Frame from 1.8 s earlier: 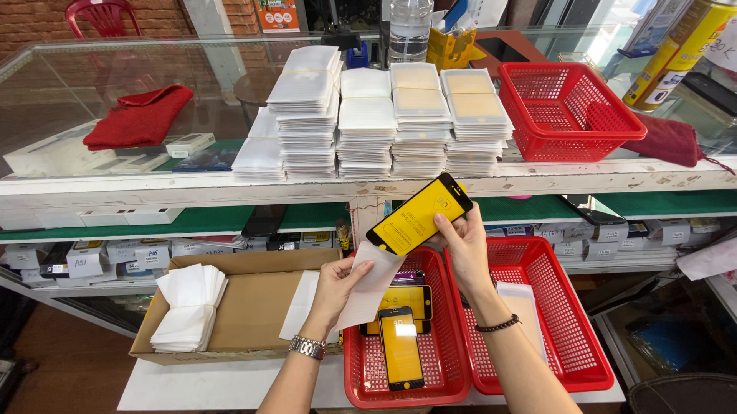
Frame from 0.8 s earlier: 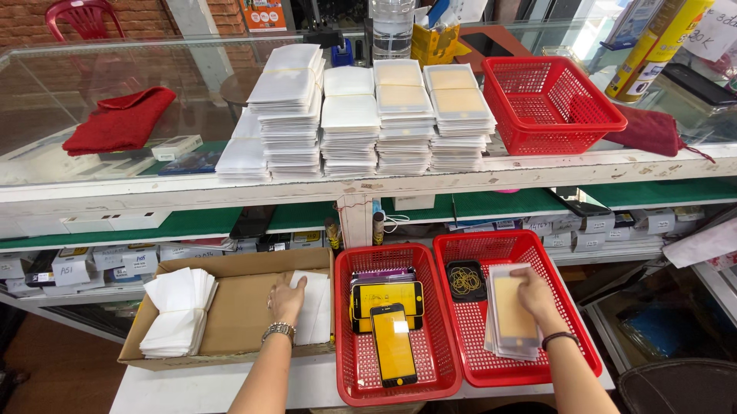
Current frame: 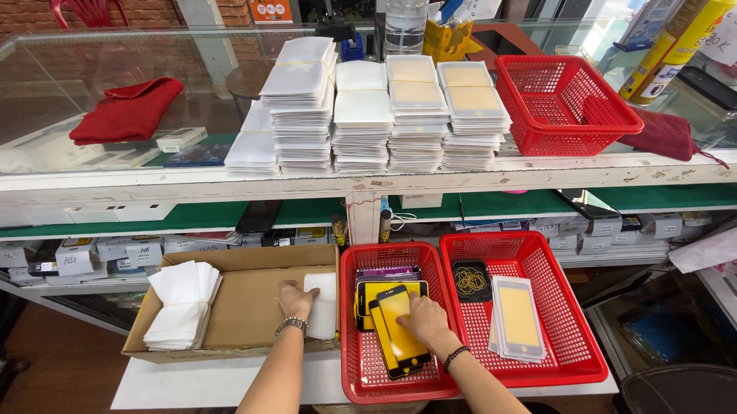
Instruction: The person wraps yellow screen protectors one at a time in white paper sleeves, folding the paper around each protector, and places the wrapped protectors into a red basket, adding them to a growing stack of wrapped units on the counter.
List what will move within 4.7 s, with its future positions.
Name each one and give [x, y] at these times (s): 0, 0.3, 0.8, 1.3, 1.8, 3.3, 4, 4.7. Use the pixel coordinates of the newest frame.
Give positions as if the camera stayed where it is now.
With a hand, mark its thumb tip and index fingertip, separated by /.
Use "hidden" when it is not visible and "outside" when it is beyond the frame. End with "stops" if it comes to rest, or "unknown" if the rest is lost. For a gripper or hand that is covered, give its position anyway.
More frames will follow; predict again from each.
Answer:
yellow screen protector: [402, 324] [410, 301] [428, 187] [423, 205] [408, 269] [516, 318] hidden hidden
white paper sleeve: [321, 305] [313, 291] [365, 261] [380, 275] [410, 266] [521, 308] [521, 308] hidden
yellow screen protector: [390, 351] [390, 351] [390, 351] [390, 351] [390, 351] [417, 322] [447, 207] [463, 275]
white paper sleeve: hidden hidden [298, 301] [298, 301] [298, 301] [352, 251] [394, 267] [464, 272]
left hand: [322, 285]/[293, 277] [305, 271]/[302, 277] [353, 262]/[358, 257] [369, 264]/[376, 264] [397, 247]/[403, 242] [349, 247]/[349, 245] [384, 258]/[390, 257] [419, 251]/[418, 247]
right hand: [396, 320]/[413, 296] [407, 290]/[410, 280] [444, 193]/[443, 179] [430, 210]/[426, 197] [421, 246]/[419, 216] [403, 308]/[406, 298] [455, 207]/[456, 192] [476, 253]/[494, 223]

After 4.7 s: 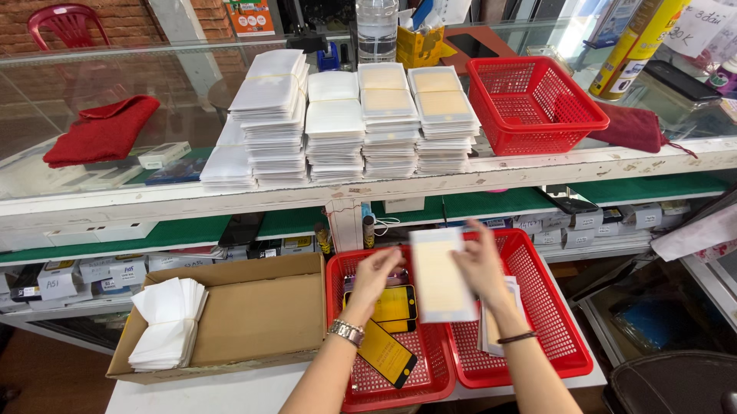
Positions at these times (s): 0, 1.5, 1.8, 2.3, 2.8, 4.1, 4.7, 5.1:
yellow screen protector: [441, 277] [499, 316] stops
white paper sleeve: [441, 275] [499, 315] stops
yellow screen protector: [385, 353] [385, 353] [385, 353] [385, 353] [385, 353] [385, 353] [376, 240] [383, 257]
white paper sleeve: hidden hidden hidden hidden hidden [259, 300] [299, 288] [311, 267]
bundle of white paper sleeves: [168, 322] [253, 281] [294, 282] [304, 285] [320, 291] [268, 309] [256, 321] [256, 321]
left hand: [397, 256]/[398, 252] [268, 307]/[262, 285] [276, 269]/[247, 266] [308, 268]/[324, 275] [322, 273]/[330, 275] [261, 280]/[240, 281] [299, 268]/[301, 267] [289, 254]/[294, 245]
right hand: [453, 255]/[469, 224] [274, 284]/[281, 270] [328, 279]/[320, 262] [337, 276]/[341, 273] [343, 293]/[340, 303] [391, 281]/[400, 279] [380, 247]/[377, 240] [382, 252]/[375, 247]

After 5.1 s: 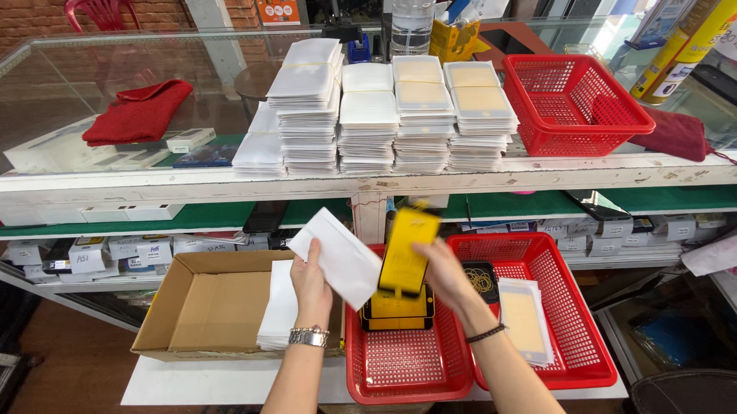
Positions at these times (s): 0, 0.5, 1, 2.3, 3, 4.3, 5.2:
yellow screen protector: [408, 252] [418, 248] [437, 213] [426, 302] hidden [520, 321] [520, 321]
white paper sleeve: [339, 258] [384, 301] [397, 291] [429, 298] [523, 318] stops
yellow screen protector: [398, 306] [398, 306] [398, 306] [398, 306] [398, 306] [398, 306] [420, 257]
bundle of white paper sleeves: [280, 305] [280, 305] [280, 305] [280, 305] [294, 303] [300, 282] [314, 306]
left hand: [317, 243]/[320, 235] [394, 270]/[395, 264] [399, 275]/[400, 276] [433, 256]/[437, 257] [312, 294]/[277, 300] [297, 264]/[286, 255] [300, 275]/[291, 274]
right hand: [411, 247]/[402, 242] [417, 243]/[423, 217] [447, 215]/[451, 193] [447, 266]/[449, 249] [473, 253]/[485, 229] [353, 274]/[367, 260] [422, 255]/[426, 248]

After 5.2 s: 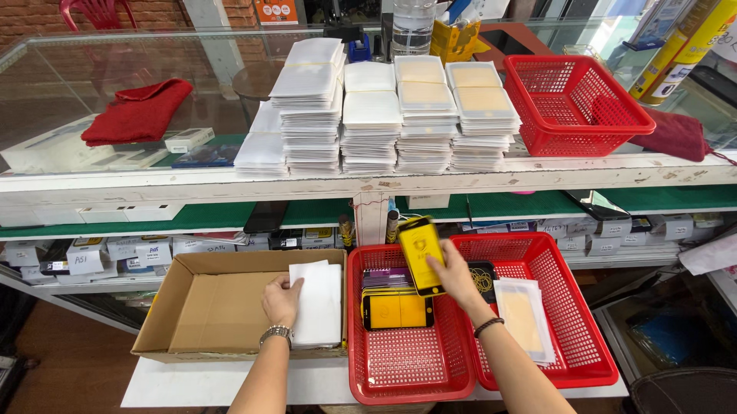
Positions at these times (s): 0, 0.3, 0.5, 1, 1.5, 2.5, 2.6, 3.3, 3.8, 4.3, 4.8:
yellow screen protector: [423, 256] [445, 233] [444, 211] [442, 232] [477, 294] [530, 312] hidden hidden hidden hidden hidden
white paper sleeve: [312, 299] [311, 282] [360, 279] [405, 293] [483, 291] [537, 310] hidden hidden hidden hidden hidden
stack of wrapped screen protectors: [524, 322] [524, 322] [524, 322] [524, 322] [524, 322] [530, 317] [530, 316] [423, 253] [402, 269] [413, 273] [412, 266]
left hand: [303, 275]/[294, 275] [309, 254]/[309, 259] [365, 265]/[366, 263] [403, 266]/[409, 266] [474, 246]/[478, 250] [548, 308]/[536, 313] [549, 312]/[534, 313] [422, 264]/[412, 239] [412, 278]/[402, 257] [425, 276]/[413, 264] [413, 251]/[420, 254]
right hand: [426, 255]/[429, 248] [447, 239]/[446, 228] [448, 220]/[447, 206] [448, 243]/[447, 225] [501, 263]/[493, 232] [535, 300]/[572, 308] [536, 298]/[563, 313] [434, 258]/[444, 237] [425, 264]/[438, 240] [482, 267]/[488, 263] [480, 262]/[487, 256]

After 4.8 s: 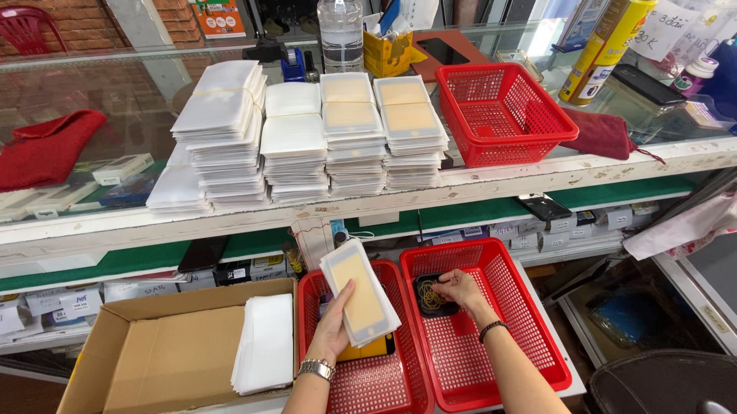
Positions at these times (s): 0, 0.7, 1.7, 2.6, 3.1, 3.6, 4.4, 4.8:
bundle of white paper sleeves: [264, 343] [264, 343] [264, 343] [264, 346] [259, 344] [236, 365] stops
stack of wrapped screen protectors: [359, 292] [372, 305] [396, 257] [403, 95] stops
bundle of yellow screen protectors: [366, 348] [366, 348] [366, 348] [366, 348] [366, 348] [366, 348] [352, 348] [342, 348]
yellow rubber band: [435, 287] [398, 288] [397, 253] [402, 92] stops
left hand: [353, 281]/[364, 280] [362, 297]/[380, 293] [389, 278]/[369, 226] [259, 315]/[229, 306] [275, 316]/[242, 316] [247, 320]/[235, 324] [334, 359]/[331, 319] [327, 352]/[334, 321]
right hand: [425, 282]/[433, 275] [393, 301]/[390, 299] [398, 299]/[397, 268] [437, 235]/[437, 247] [426, 302]/[444, 299] [440, 282]/[449, 285] [351, 339]/[353, 320] [352, 363]/[347, 328]

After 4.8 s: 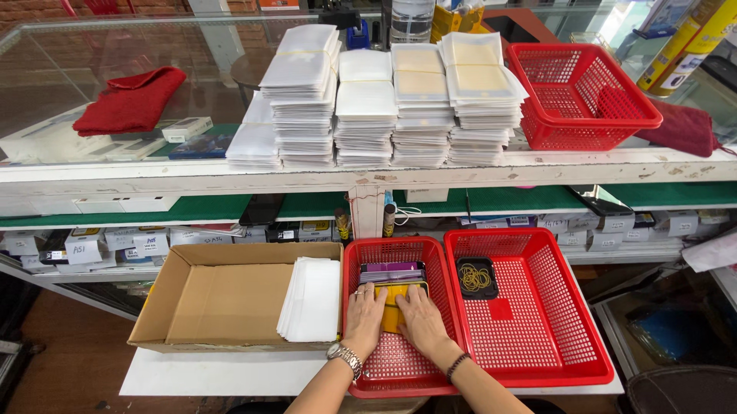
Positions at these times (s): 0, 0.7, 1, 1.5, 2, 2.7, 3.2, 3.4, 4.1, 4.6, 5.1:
bundle of yellow screen protectors: [391, 308] [383, 286] [378, 279] [400, 287] [398, 281] [376, 323] stops
yellow screen protector: hidden hidden hidden [400, 287] [400, 282] [378, 287] [408, 208] [411, 222] [499, 272] [514, 328] [514, 328]
white paper sleeve: hidden hidden hidden hidden hidden [308, 283] [350, 281] [361, 281] [499, 270] [514, 327] [514, 327]
yellow screen protector: hidden hidden hidden hidden hidden hidden [378, 331] [378, 331] [378, 331] [378, 331] [398, 304]
left hand: [374, 311]/[384, 284] [379, 252]/[397, 246] [374, 247]/[385, 251] [380, 240]/[418, 247] [386, 246]/[398, 241] [303, 261]/[293, 260] [355, 260]/[358, 260] [361, 260]/[368, 259] [372, 242]/[363, 235] [318, 280]/[291, 269] [305, 262]/[304, 265]
right hand: [398, 324]/[396, 291] [385, 293]/[387, 282] [398, 312]/[403, 310] [479, 264]/[489, 250] [407, 279]/[406, 265] [382, 284]/[393, 269] [418, 218]/[420, 199] [421, 231]/[425, 208] [514, 247]/[531, 232] [439, 276]/[441, 274] [393, 289]/[408, 271]

